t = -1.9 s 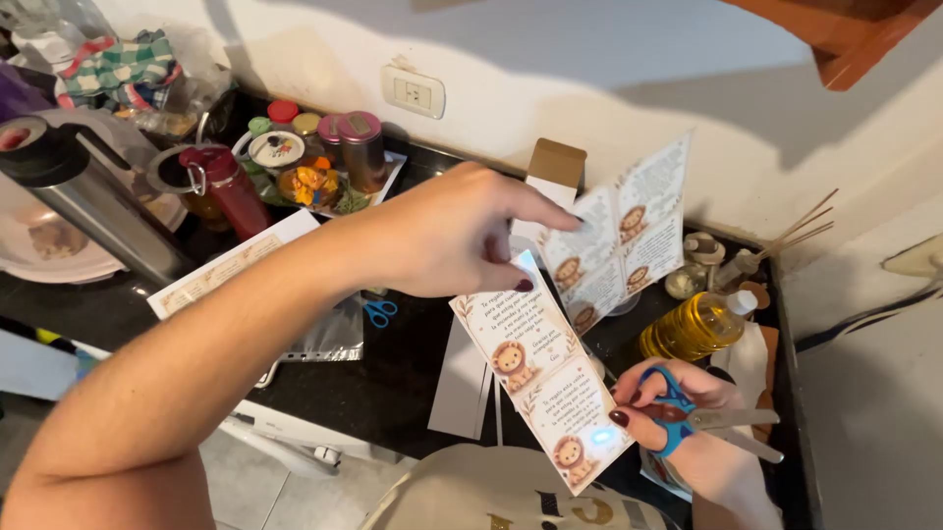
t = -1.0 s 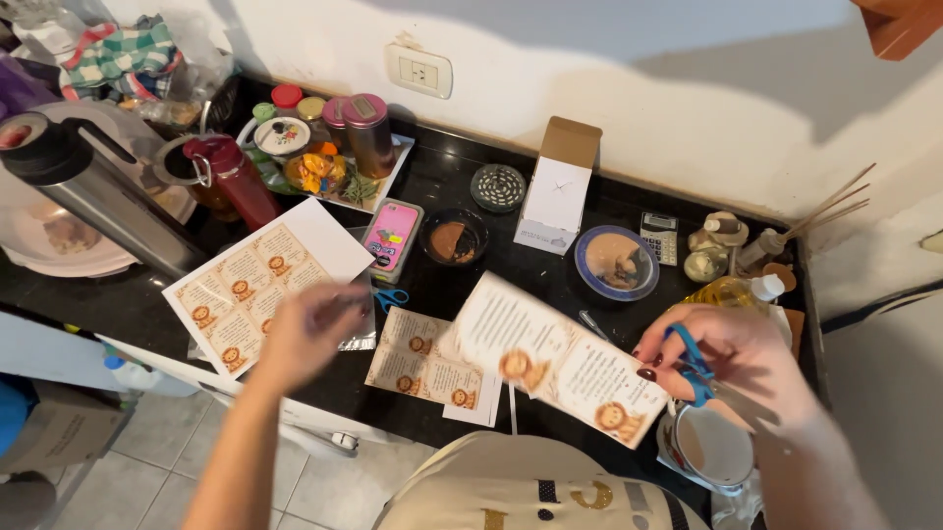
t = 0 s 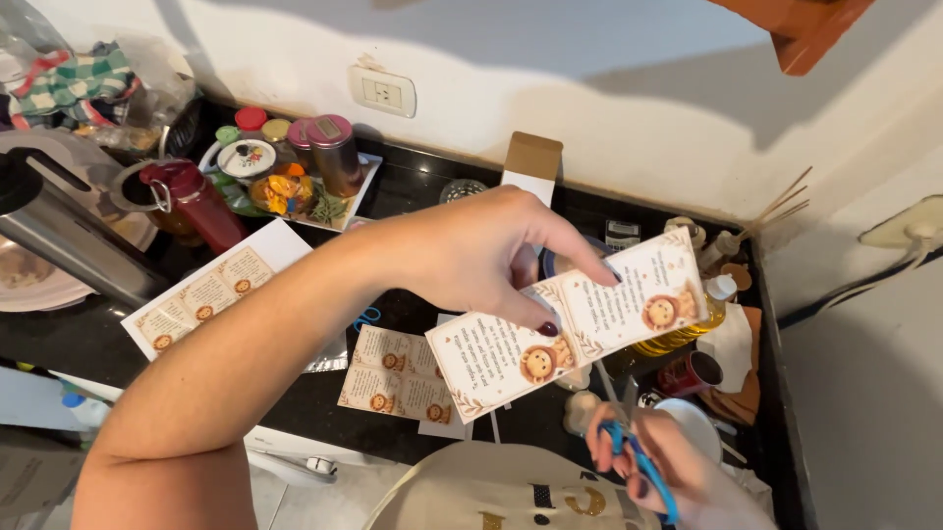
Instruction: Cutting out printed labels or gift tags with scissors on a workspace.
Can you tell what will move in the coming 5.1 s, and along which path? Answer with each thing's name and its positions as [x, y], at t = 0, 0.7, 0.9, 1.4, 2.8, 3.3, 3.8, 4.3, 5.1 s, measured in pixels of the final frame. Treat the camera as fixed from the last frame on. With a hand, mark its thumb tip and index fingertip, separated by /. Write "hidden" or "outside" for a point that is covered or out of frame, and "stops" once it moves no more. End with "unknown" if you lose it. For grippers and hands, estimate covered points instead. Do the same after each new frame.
blue-handled scissors: [634, 449] [601, 427] [600, 428] [600, 425] [600, 421] [598, 417] [597, 414] stops
lion gift tag: [631, 294] [637, 319] stops
left hand: [544, 330]/[610, 286] [544, 354]/[616, 315] stops
right hand: [615, 410]/[604, 441] [592, 471]/[595, 451] [593, 473]/[596, 453] [592, 468]/[594, 452] [592, 462]/[599, 455] [583, 457]/[601, 454] stops

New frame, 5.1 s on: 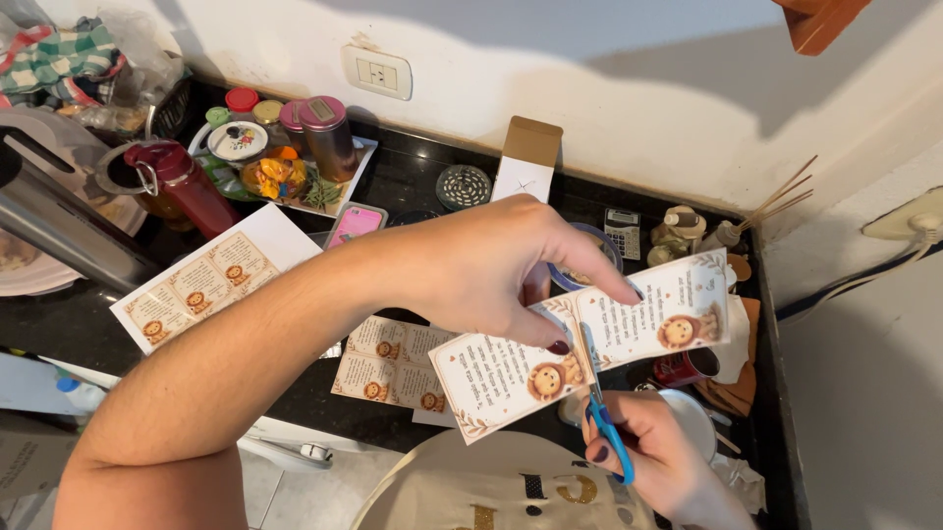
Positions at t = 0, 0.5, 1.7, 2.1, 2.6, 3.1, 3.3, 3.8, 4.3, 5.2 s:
blue-handled scissors: [598, 405] [599, 405] [607, 417] [607, 417] [607, 417] [774, 435] [771, 346] [682, 299] [619, 308] [642, 324]
lion gift tag: [654, 309] [659, 317] [665, 333] [665, 333] [663, 333] [627, 310] [624, 321] [595, 274] [547, 277] [544, 296]
lion gift tag: hidden hidden hidden hidden hidden [475, 373] [488, 375] [419, 373] [423, 372] [433, 368]
left hand: [553, 350]/[630, 304] [558, 362]/[636, 312] [560, 371]/[640, 326] [562, 372]/[641, 328] [562, 374]/[641, 329] [539, 354]/[613, 306] [535, 357]/[603, 316] [444, 349]/[453, 328] [517, 310]/[522, 298] [504, 292]/[516, 296]
right hand: [583, 451]/[603, 449] [582, 441]/[598, 443] [582, 433]/[592, 435] [586, 437]/[593, 435] [586, 438]/[592, 435] [702, 436]/[694, 430] [720, 346]/[724, 328] [632, 301]/[642, 292] [578, 308]/[580, 297] [591, 335]/[579, 330]

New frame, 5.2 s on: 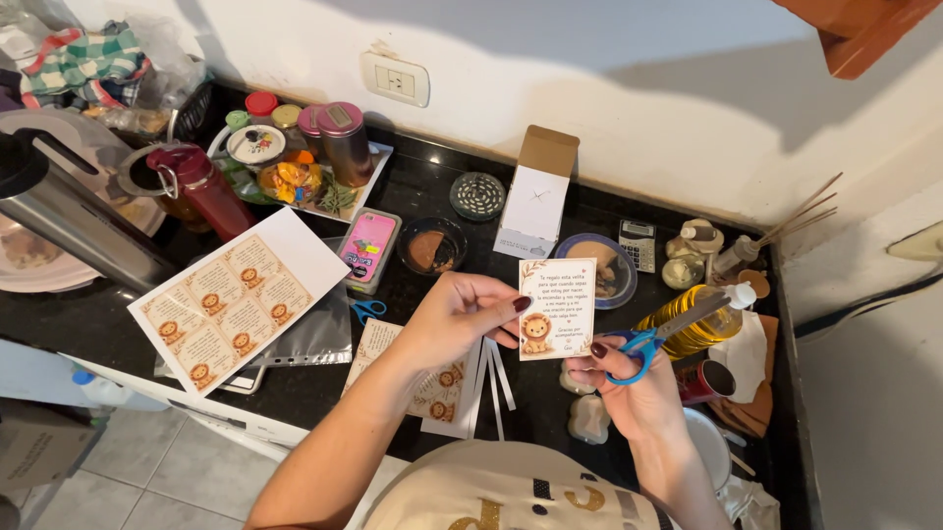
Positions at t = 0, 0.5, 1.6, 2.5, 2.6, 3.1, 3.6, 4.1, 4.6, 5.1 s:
blue-handled scissors: [656, 339] [711, 304] [713, 348] [695, 333] [693, 335] [699, 332] [630, 395] [604, 396] [608, 394] [612, 392]
lion gift tag: [557, 308] [566, 325] [590, 348] [557, 373] [554, 374] [558, 311] [520, 324] [529, 319] stops
left hand: [517, 303]/[529, 307] [526, 316]/[532, 324] [483, 265]/[486, 254] [549, 319]/[554, 315] [550, 320]/[555, 316] [610, 397]/[610, 332] [571, 342]/[580, 337] [577, 327]/[591, 325] [577, 323]/[591, 319] [583, 330]/[599, 329]
right hand: [604, 348]/[591, 342] [645, 308]/[637, 300] [635, 345]/[651, 339] [623, 346]/[625, 342] [621, 351]/[623, 348] [625, 331]/[626, 327] [599, 419]/[587, 390] [586, 447]/[577, 404] [594, 443]/[581, 410] [599, 443]/[589, 402]

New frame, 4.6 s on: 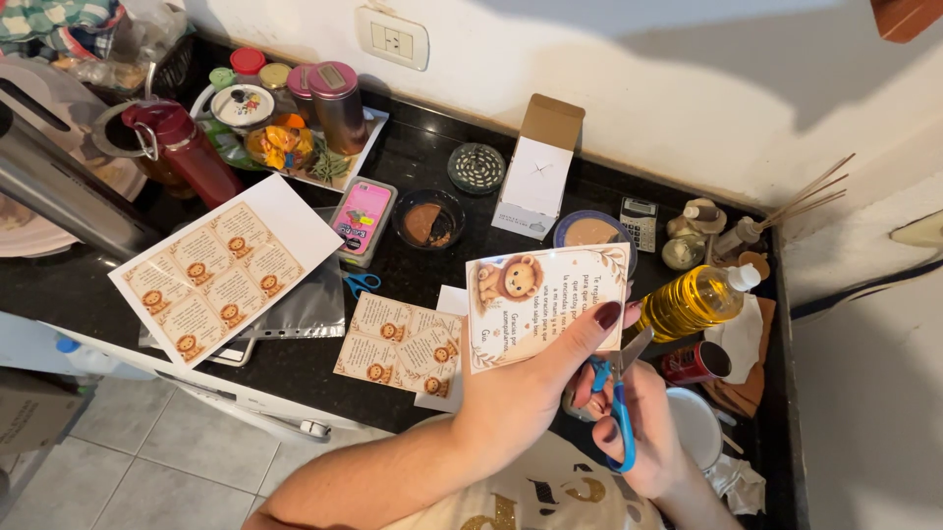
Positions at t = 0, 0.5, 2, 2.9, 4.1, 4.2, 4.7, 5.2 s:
blue-handled scissors: [617, 383] [622, 381] [708, 252] [642, 336] [678, 311] [676, 311] [652, 322] [645, 332]
lion gift tag: [547, 305] [551, 308] [593, 315] [580, 306] [603, 284] [602, 285] [584, 308] [571, 313]
left hand: [599, 311]/[612, 307] [603, 318]/[618, 317] [580, 318]/[589, 316] [567, 308]/[577, 311] [517, 276]/[541, 274] [522, 281]/[545, 280] [529, 285]/[542, 271] [478, 253]/[484, 244]
right hand: [604, 434]/[587, 397] [609, 434]/[596, 390] [663, 282]/[656, 278] [599, 363]/[594, 356] [624, 342]/[628, 337] [624, 341]/[626, 337] [608, 354]/[611, 349] [606, 357]/[608, 348]

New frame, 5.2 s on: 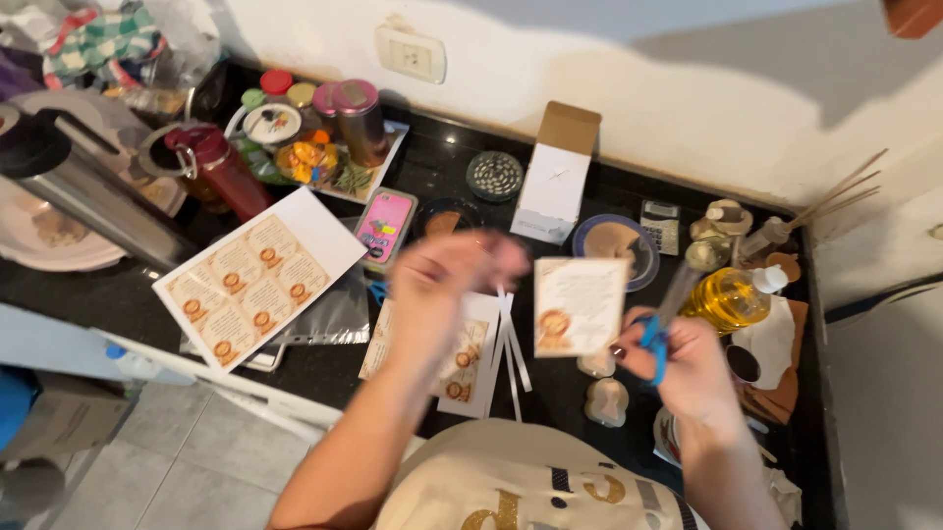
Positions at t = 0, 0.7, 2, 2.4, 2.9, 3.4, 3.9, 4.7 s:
blue-handled scissors: [659, 327] [540, 339] [590, 286] [496, 303] [475, 296] [515, 279] [710, 269] [749, 277]
lion gift tag: [579, 306] [494, 324] [561, 187] stops
lion gift tag: hidden [459, 346] [459, 346] [459, 346] [459, 346] [467, 313] [589, 298] [610, 318]
left hand: [488, 250]/[494, 241] [378, 418]/[383, 412] [416, 373]/[418, 369] [455, 374]/[431, 330] [454, 368]/[430, 328] [460, 355]/[405, 305] [593, 346]/[601, 324] [622, 364]/[632, 340]
right hand: [619, 353]/[621, 344] [525, 354]/[525, 357] [581, 285]/[576, 291] [492, 318]/[491, 318] [472, 308]/[473, 312] [505, 301]/[503, 290] [654, 296]/[675, 283] [679, 311]/[709, 296]

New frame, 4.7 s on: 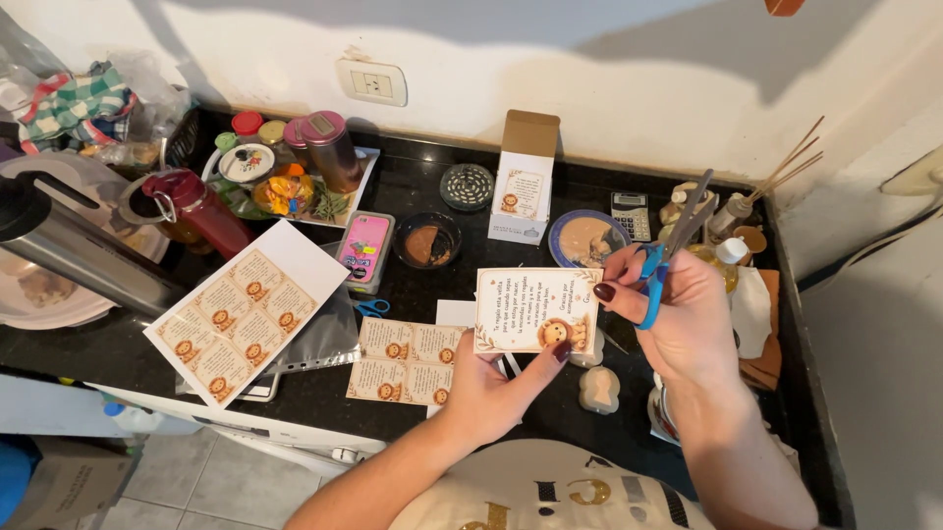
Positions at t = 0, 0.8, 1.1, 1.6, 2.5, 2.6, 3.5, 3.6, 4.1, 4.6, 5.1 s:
blue-handled scissors: [663, 258] [596, 375] [597, 379] [598, 375] [598, 374] [599, 374] [598, 375] [597, 375] [598, 373] [575, 368] [548, 358]
lion gift tag: [536, 311] [499, 307] [503, 309] [505, 308] [503, 307] [503, 308] [501, 305] [501, 305] [502, 305] [479, 309] [451, 306]
left hand: [556, 353]/[563, 329] [551, 331]/[565, 309] [554, 332]/[567, 306] [555, 334]/[570, 304] [554, 337]/[566, 305] [555, 334]/[567, 303] [552, 333]/[565, 306] [552, 333]/[565, 308] [552, 332]/[566, 305] [530, 335]/[535, 323] [504, 332]/[506, 322]
right hand: [608, 297]/[630, 280] [578, 420]/[574, 377] [584, 420]/[571, 391] [586, 417]/[575, 389] [586, 415]/[583, 396] [585, 416]/[582, 397] [584, 421]/[583, 395] [585, 420]/[582, 393] [583, 418]/[584, 396] [552, 409]/[568, 400] [529, 401]/[543, 391]

